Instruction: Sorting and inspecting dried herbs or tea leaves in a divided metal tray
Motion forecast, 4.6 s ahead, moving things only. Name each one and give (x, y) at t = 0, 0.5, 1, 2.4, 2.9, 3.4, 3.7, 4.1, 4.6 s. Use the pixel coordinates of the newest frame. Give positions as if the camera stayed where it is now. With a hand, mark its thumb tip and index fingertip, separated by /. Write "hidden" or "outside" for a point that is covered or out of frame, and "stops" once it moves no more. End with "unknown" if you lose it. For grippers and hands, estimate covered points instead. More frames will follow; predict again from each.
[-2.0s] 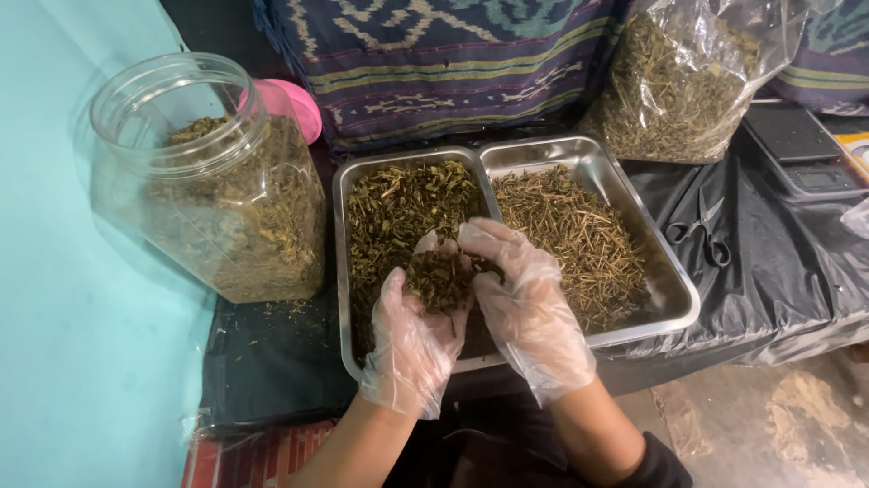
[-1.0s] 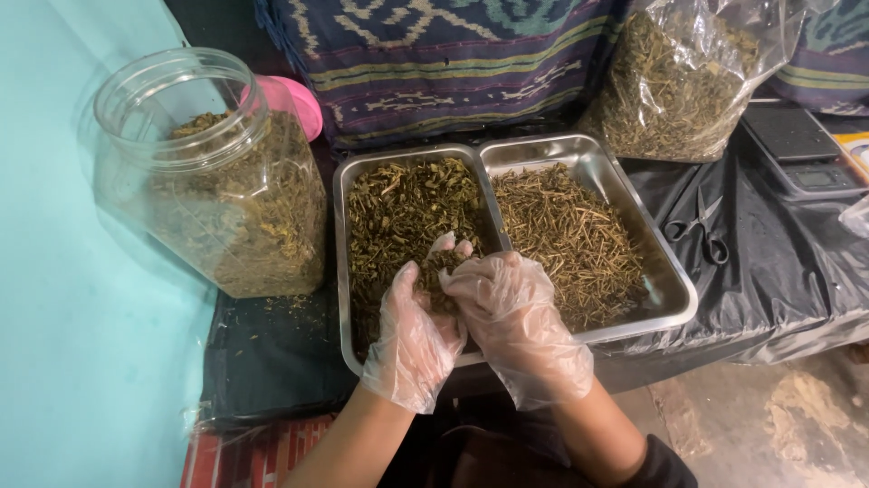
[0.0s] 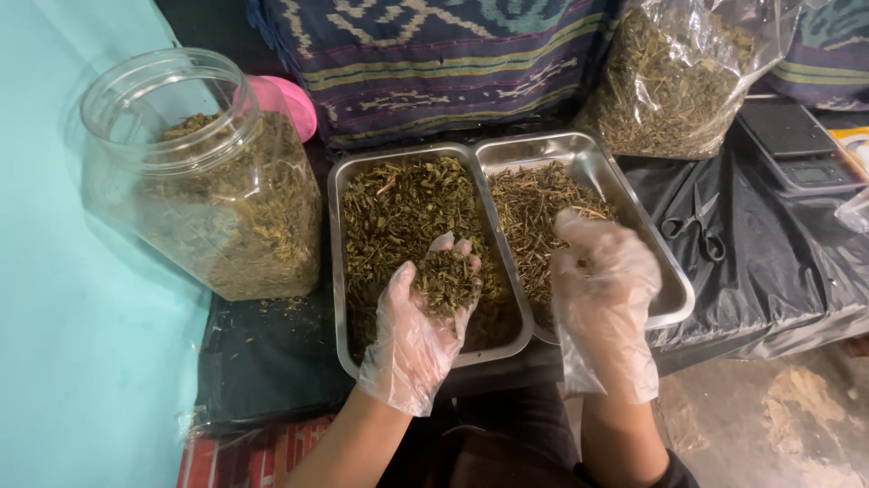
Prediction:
handful of dried leaves: (445, 281) (444, 283) (442, 283) (452, 282) (441, 287) (451, 285) (449, 284) (450, 282) (433, 260)
left hand: (413, 255)/(446, 243) (413, 264)/(447, 247) (415, 262)/(450, 243) (417, 265)/(451, 255) (423, 258)/(453, 261) (419, 263)/(452, 252) (420, 262)/(454, 247) (423, 262)/(449, 248) (414, 232)/(436, 223)
right hand: (563, 249)/(554, 226) (479, 290)/(465, 276) (466, 288)/(469, 285) (544, 221)/(535, 215) (459, 270)/(457, 269) (497, 255)/(491, 261) (514, 272)/(509, 261) (513, 283)/(506, 275) (504, 286)/(502, 274)

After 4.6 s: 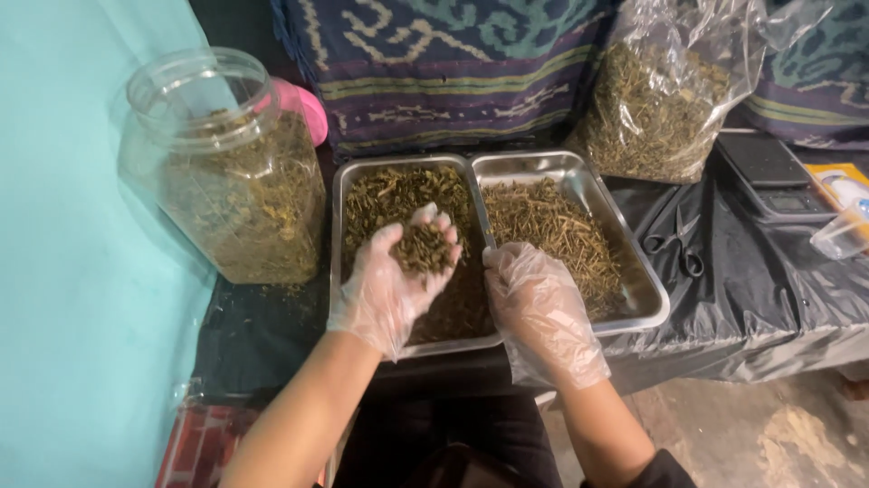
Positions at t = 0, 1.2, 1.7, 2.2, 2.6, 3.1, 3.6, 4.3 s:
handful of dried leaves: (422, 249) (419, 210) (417, 212) (420, 212) (423, 214) (421, 221) stops
left hand: (406, 222)/(427, 215) (412, 172)/(435, 193) (411, 184)/(418, 197) (424, 167)/(419, 197) (421, 172)/(436, 200) (411, 176)/(427, 207) stops
right hand: (486, 276)/(486, 267) (450, 185)/(424, 179) (449, 201)/(435, 195) (451, 209)/(441, 208) (448, 193)/(433, 191) (441, 198)/(421, 186) (435, 198)/(422, 193) (459, 171)/(438, 182)

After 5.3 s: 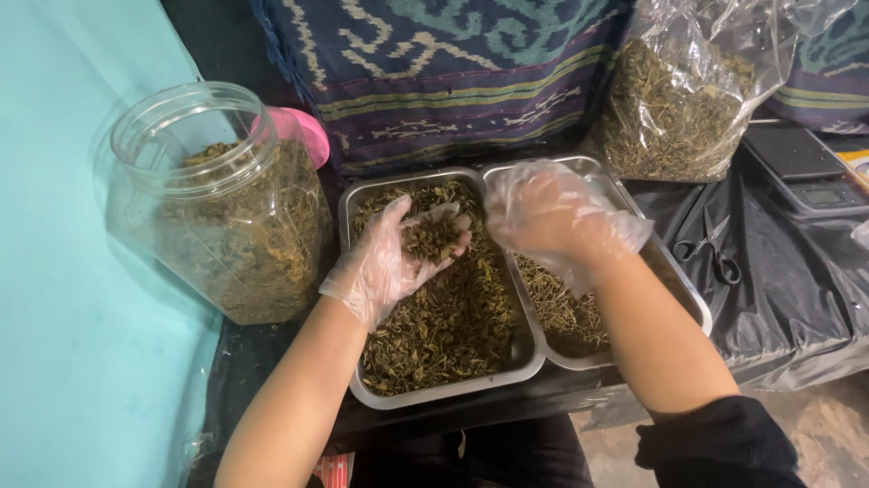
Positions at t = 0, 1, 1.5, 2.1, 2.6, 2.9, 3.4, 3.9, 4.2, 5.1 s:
left hand: (410, 193)/(450, 212) (418, 193)/(451, 215) (425, 198)/(451, 214) (426, 196)/(455, 221) (419, 204)/(441, 227) (414, 212)/(431, 225) (420, 205)/(437, 232) (418, 206)/(440, 225) (425, 193)/(452, 219) (428, 193)/(452, 219)
right hand: (485, 225)/(500, 224) (440, 229)/(428, 212) (463, 200)/(451, 202) (462, 219)/(446, 213) (450, 250)/(444, 236) (461, 241)/(452, 221) (454, 233)/(454, 221) (488, 184)/(479, 181) (468, 222)/(435, 210) (455, 223)/(441, 220)

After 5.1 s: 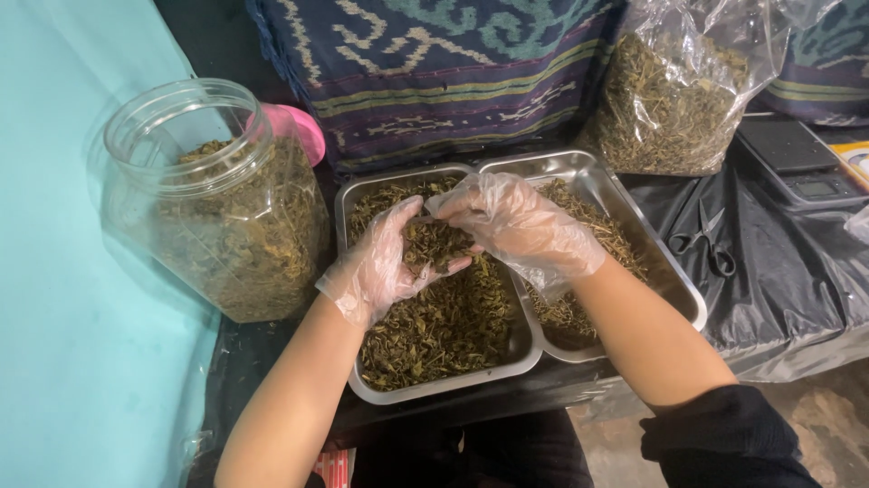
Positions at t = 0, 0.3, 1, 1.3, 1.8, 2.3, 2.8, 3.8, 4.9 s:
left hand: (426, 188)/(450, 214) (419, 196)/(447, 219) (429, 184)/(463, 213) (426, 198)/(474, 222) (423, 194)/(445, 220) (424, 191)/(445, 217) (416, 189)/(443, 215) (415, 192)/(432, 227) (412, 196)/(426, 233)
right hand: (454, 218)/(440, 214) (463, 222)/(445, 217) (482, 201)/(457, 191) (515, 184)/(503, 178) (450, 234)/(440, 240) (444, 240)/(428, 236) (445, 227)/(435, 223) (454, 233)/(442, 240) (428, 235)/(438, 221)

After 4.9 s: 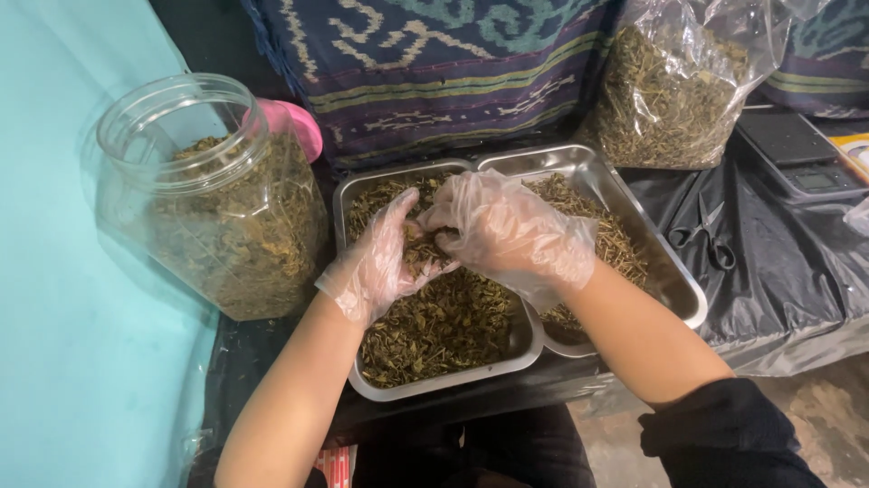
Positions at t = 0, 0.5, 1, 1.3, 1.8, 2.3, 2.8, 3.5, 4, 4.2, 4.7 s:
left hand: (412, 188)/(426, 226) (422, 181)/(429, 224) (415, 182)/(455, 218) (404, 187)/(449, 205) (397, 192)/(433, 209) (417, 182)/(425, 222) (411, 189)/(442, 216) (414, 184)/(449, 214) (407, 194)/(439, 220) (410, 182)/(444, 215) (405, 188)/(447, 222)
right hand: (428, 227)/(438, 213) (446, 215)/(440, 222) (463, 206)/(456, 206) (478, 202)/(481, 192) (438, 219)/(439, 211) (442, 244)/(434, 226) (423, 249)/(424, 234) (436, 220)/(420, 219) (433, 240)/(426, 226) (434, 250)/(429, 232) (440, 219)/(426, 218)

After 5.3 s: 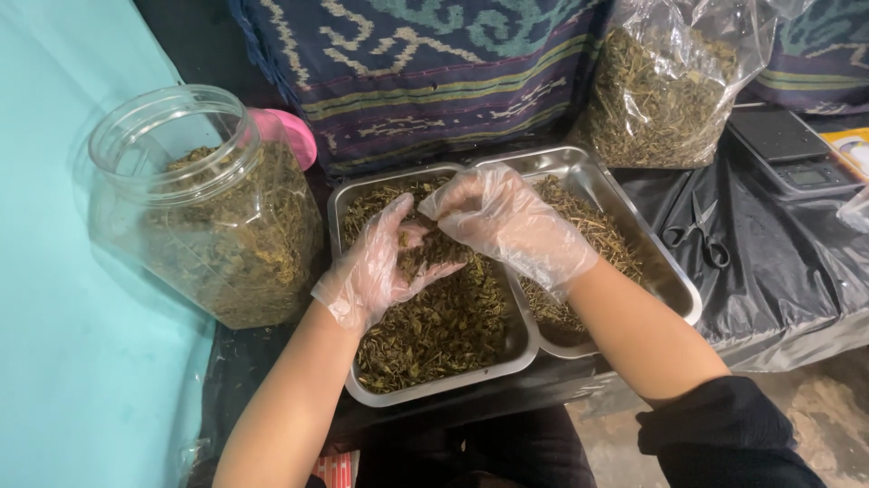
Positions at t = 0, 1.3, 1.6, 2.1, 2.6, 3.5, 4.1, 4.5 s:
handful of dried leaves: (424, 252) (403, 241) (408, 235) (418, 239) (407, 251) (422, 240) (312, 165) (181, 107)
left hand: (410, 193)/(429, 231) (397, 202)/(427, 197) (401, 198)/(439, 196) (397, 212)/(409, 215) (411, 208)/(419, 218) (417, 196)/(452, 209) (321, 86)/(326, 147) (163, 75)/(196, 72)
right hand: (439, 222)/(422, 215) (460, 201)/(450, 212) (510, 210)/(522, 202) (437, 195)/(433, 202) (438, 237)/(417, 221) (463, 167)/(440, 164) (415, 242)/(418, 251) (460, 254)/(413, 231)

